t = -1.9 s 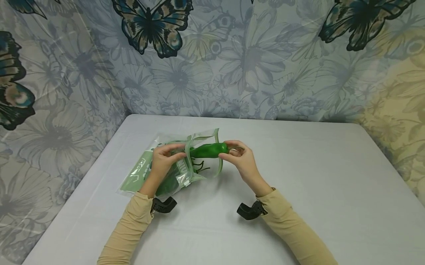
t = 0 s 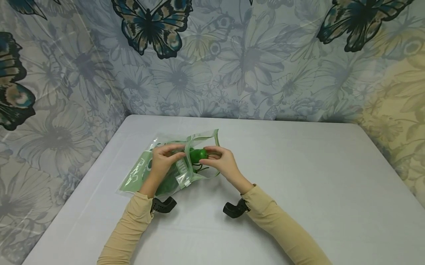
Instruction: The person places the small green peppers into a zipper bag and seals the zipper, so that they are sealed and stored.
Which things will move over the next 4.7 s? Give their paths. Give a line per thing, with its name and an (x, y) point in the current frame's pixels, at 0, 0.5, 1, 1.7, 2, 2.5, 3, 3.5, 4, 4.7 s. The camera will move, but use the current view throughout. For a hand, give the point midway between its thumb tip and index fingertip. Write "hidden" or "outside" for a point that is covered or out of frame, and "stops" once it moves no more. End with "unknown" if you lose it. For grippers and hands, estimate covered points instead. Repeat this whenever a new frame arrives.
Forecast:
clear zipper bag with green cartoon print: (171, 166) (171, 165) (171, 165) (171, 165) (171, 165) (175, 166) (178, 167) (180, 170) (182, 174) (182, 175)
left hand: (189, 152) (189, 152) (189, 152) (190, 153) (191, 152) (198, 157) (208, 164) (214, 172) (222, 179) (229, 190)
right hand: (208, 155) (200, 156) (198, 156) (198, 158) (209, 150) (227, 137) (231, 140) (233, 140) (235, 141) (235, 142)

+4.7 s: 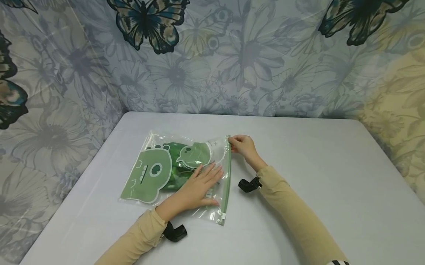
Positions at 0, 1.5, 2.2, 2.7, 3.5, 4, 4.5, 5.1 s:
left hand: (228, 188) (225, 219) (230, 218) stops
right hand: (234, 140) (234, 148) (236, 156) (237, 196) (235, 212) (236, 210) (236, 210) (236, 203)

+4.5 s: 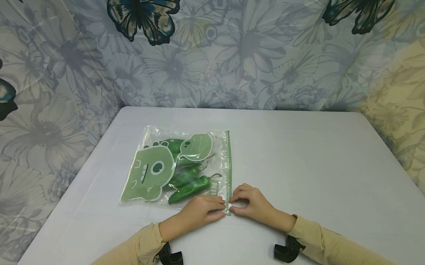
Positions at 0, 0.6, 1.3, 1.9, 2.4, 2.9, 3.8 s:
right hand: (236, 207) (236, 200) (236, 184) (235, 176) (234, 167) (234, 157) unknown

